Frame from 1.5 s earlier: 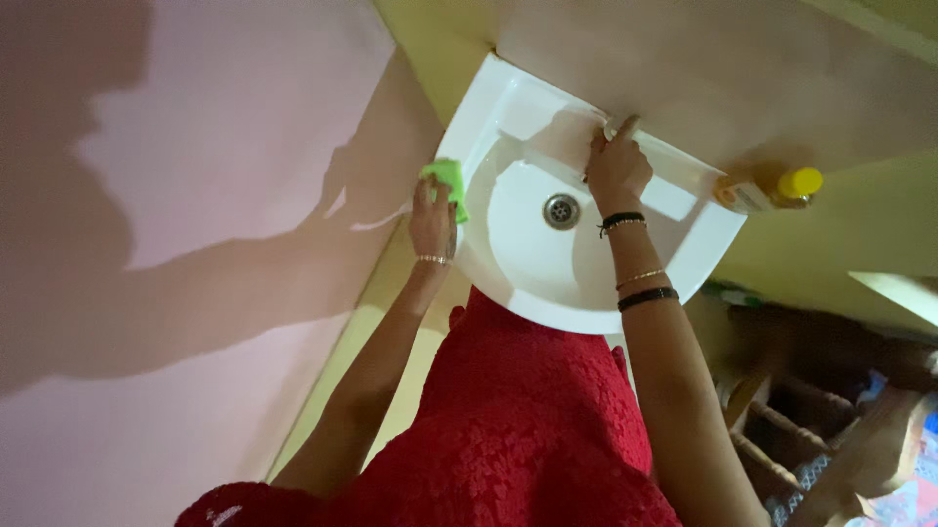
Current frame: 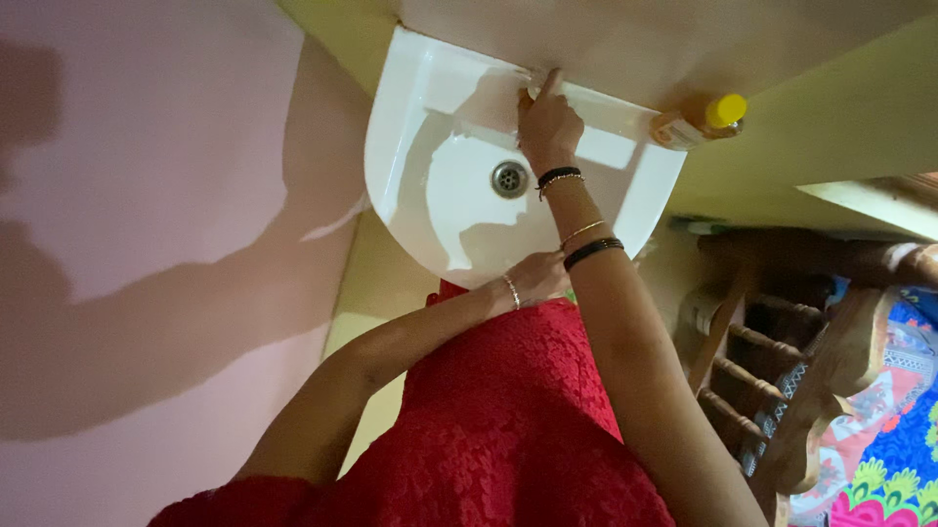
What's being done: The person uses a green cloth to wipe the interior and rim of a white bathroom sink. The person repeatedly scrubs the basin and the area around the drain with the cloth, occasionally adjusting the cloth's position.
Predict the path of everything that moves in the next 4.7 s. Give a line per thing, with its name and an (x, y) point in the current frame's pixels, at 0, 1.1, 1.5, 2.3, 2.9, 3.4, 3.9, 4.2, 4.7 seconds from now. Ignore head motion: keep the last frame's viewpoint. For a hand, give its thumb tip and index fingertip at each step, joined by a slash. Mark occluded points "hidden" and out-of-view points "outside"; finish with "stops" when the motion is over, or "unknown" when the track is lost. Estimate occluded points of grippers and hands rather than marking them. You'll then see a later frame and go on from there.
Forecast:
green cloth: (572, 293) (558, 294) (472, 261) (396, 122) (406, 61) (473, 85) (453, 79) stops
left hand: (562, 285)/(572, 277) (553, 292)/(574, 281) (462, 275)/(472, 262) (385, 149)/(399, 125) (409, 97)/(403, 64) (469, 117)/(475, 98) (452, 111)/(454, 87) (457, 118)/(462, 97) (453, 116)/(460, 96)
right hand: (523, 94)/(560, 71) (515, 91)/(554, 63) (513, 95)/(553, 67) (508, 97)/(545, 73) (505, 91)/(546, 68) (501, 94)/(541, 69) (500, 94)/(535, 60) (500, 95)/(535, 62) (499, 92)/(542, 68)

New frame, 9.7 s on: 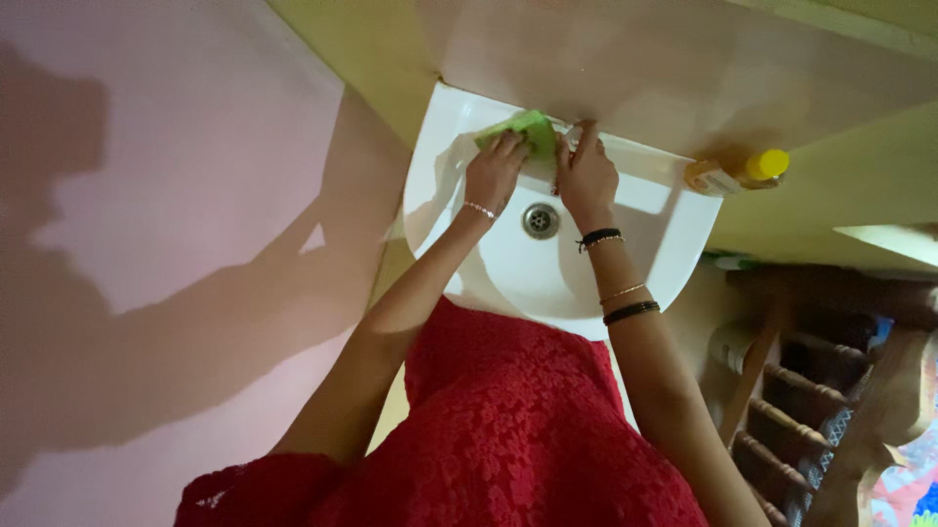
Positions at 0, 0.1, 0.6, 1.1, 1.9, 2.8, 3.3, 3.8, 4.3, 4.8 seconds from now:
green cloth: (522, 136) (519, 128) (521, 137) (521, 166) (521, 141) (472, 112) (461, 105) (452, 137) (488, 123) (503, 124)
left hand: (518, 158)/(525, 146) (518, 149)/(524, 135) (514, 159)/(524, 148) (513, 188)/(521, 177) (519, 163)/(522, 149) (474, 129)/(475, 119) (460, 129)/(469, 109) (459, 156)/(462, 141) (491, 148)/(497, 126) (504, 153)/(509, 130)

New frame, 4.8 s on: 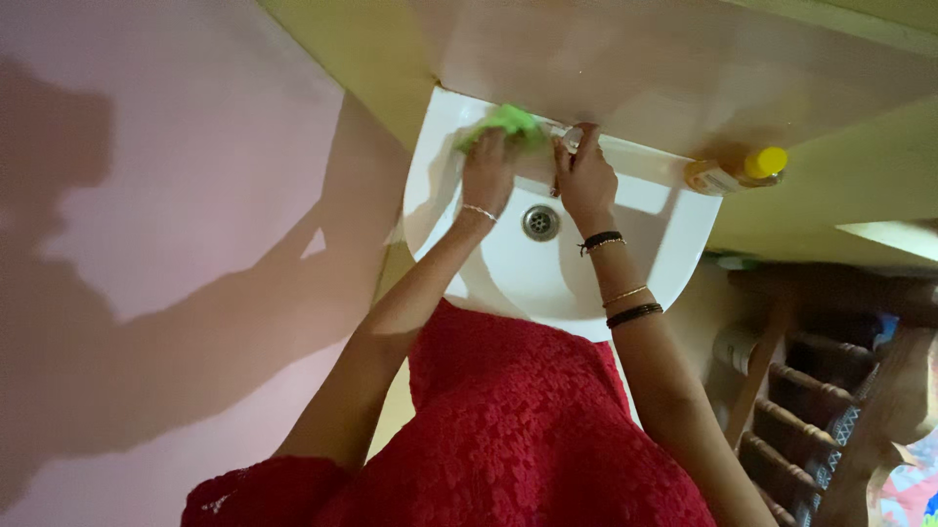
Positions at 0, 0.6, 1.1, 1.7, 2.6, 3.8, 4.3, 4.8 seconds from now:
green cloth: (503, 129) (460, 113) (463, 109) (455, 108) (459, 183) (478, 111) (469, 140) (463, 148)
left hand: (504, 157)/(509, 134) (462, 128)/(469, 109) (460, 134)/(469, 114) (449, 133)/(460, 114) (451, 205)/(464, 187) (473, 137)/(484, 113) (475, 164)/(477, 147) (468, 179)/(474, 155)
right hand: (557, 141)/(580, 128) (558, 144)/(583, 127) (563, 138)/(586, 125) (569, 136)/(591, 128) (592, 141)/(620, 125) (583, 142)/(611, 132) stops

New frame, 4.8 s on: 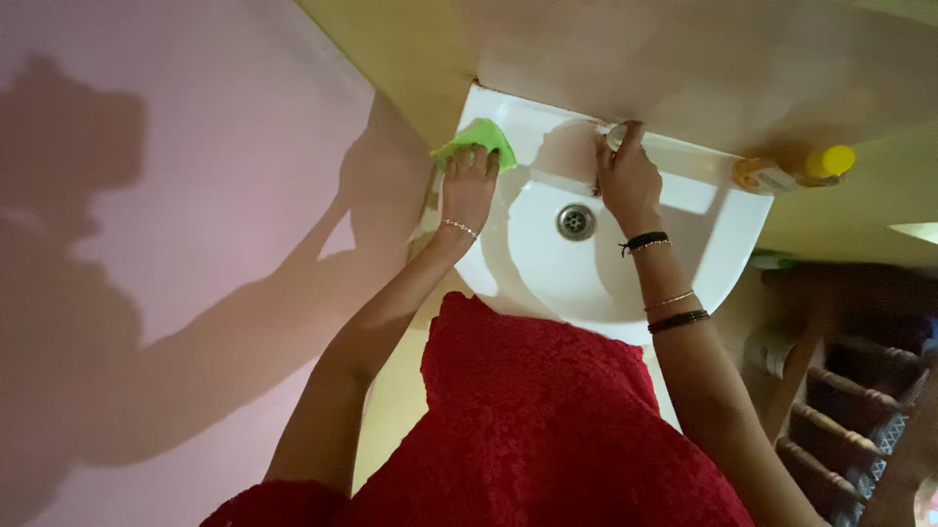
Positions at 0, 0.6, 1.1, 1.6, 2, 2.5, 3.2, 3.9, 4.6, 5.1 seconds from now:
green cloth: (478, 145) (493, 113) (484, 125) (482, 146) (535, 155) (563, 143) (570, 125) (509, 109) (487, 124) (492, 104)
left hand: (482, 176)/(489, 153) (498, 134)/(504, 112) (487, 154)/(498, 127) (486, 177)/(498, 147) (535, 182)/(548, 165) (567, 176)/(566, 157) (574, 148)/(571, 122) (513, 134)/(512, 109) (499, 145)/(493, 118) (502, 128)/(497, 100)

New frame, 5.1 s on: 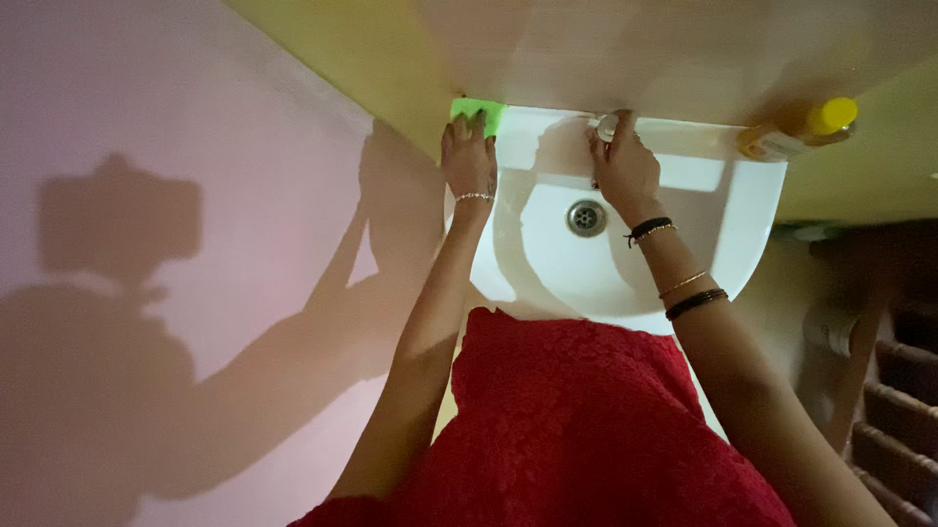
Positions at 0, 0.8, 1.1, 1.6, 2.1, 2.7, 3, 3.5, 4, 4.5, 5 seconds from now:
green cloth: (476, 117) (468, 189) (467, 172) (470, 186) (511, 251) (643, 300) (727, 278) (744, 195) (750, 219) (736, 224) (616, 217)
left hand: (490, 139)/(481, 112) (483, 210)/(471, 184) (484, 192)/(470, 168) (481, 207)/(476, 181) (504, 268)/(511, 252) (658, 313)/(668, 306) (702, 311)/(711, 289) (743, 222)/(764, 203) (744, 248)/(770, 233) (722, 274)/(736, 240) (663, 245)/(655, 232)
right hand: (591, 133)/(617, 118) (594, 135)/(621, 121) (597, 127)/(633, 103) (590, 124)/(624, 92) (597, 123)/(633, 107) (597, 123)/(633, 99) (594, 125)/(630, 111) (594, 122)/(640, 108) (595, 121)/(630, 108) (597, 121)/(635, 108) (602, 122)/(637, 98)

